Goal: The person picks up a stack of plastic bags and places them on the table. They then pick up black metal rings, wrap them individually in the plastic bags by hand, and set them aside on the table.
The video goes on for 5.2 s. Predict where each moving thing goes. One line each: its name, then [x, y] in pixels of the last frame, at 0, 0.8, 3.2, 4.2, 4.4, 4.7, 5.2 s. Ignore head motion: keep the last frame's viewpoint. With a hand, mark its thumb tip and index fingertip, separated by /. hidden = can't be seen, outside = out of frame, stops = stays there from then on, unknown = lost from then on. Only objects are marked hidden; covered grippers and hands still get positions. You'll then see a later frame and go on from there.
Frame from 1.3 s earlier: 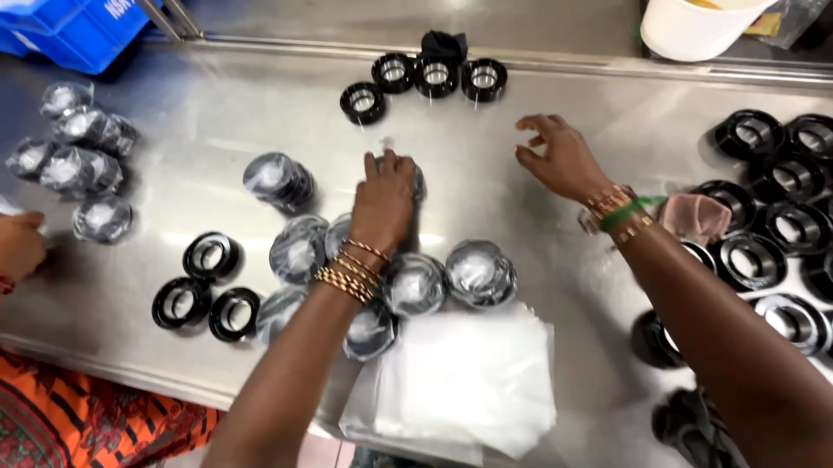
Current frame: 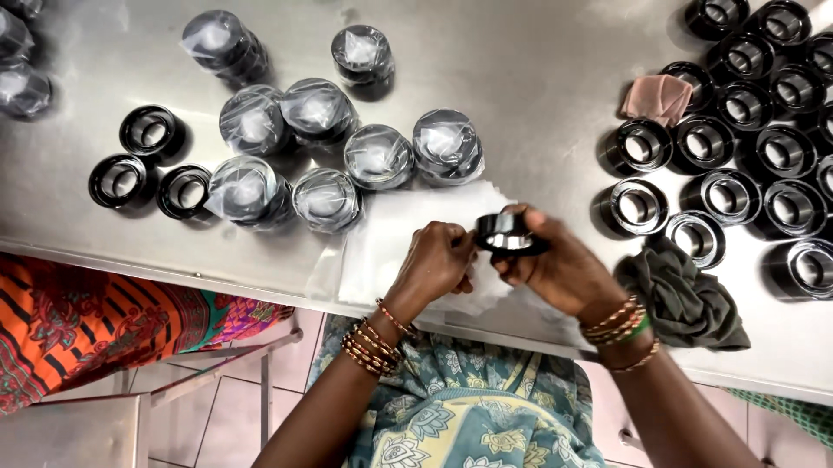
black metal ring: [510, 234] hidden [354, 42] stops
black metal ring: outside outside outside [619, 120] [658, 138] [609, 141] [669, 162]
clear plastic bag: [429, 247] [525, 191] [353, 38] stops
left hand: [478, 239]/[471, 263] [494, 204]/[477, 253] [418, 335]/[399, 333] [595, 174]/[533, 75] [616, 180]/[576, 96] [577, 201]/[539, 120] [592, 227]/[600, 119]
right hand: [540, 211]/[501, 219] [493, 252]/[480, 170] [405, 26]/outside [556, 194]/[529, 82] [583, 206]/[564, 95] [714, 101]/[745, 46] [665, 106]/[677, 85]

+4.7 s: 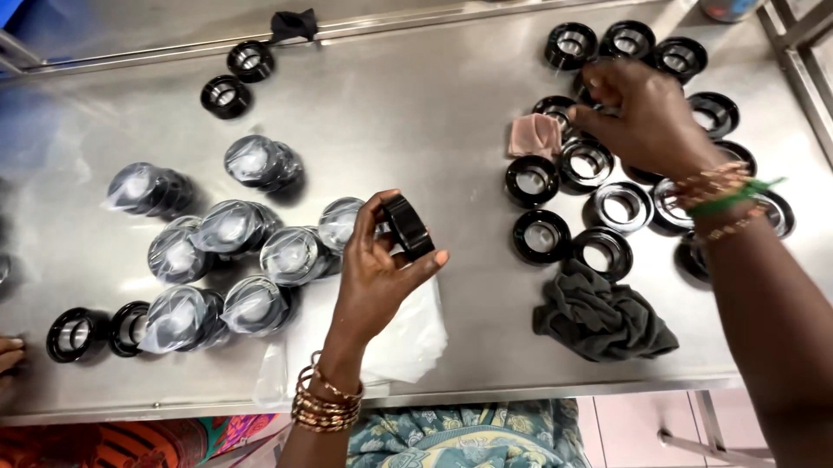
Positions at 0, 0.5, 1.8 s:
black metal ring: [405, 227] [442, 239] [441, 262]
small pink cloth: [535, 135] [537, 130] [464, 252]
left hand: [452, 258]/[408, 195] [475, 276]/[439, 190] [473, 266]/[433, 212]
right hand: [560, 135]/[569, 85] [539, 141]/[544, 121] [481, 210]/[442, 223]

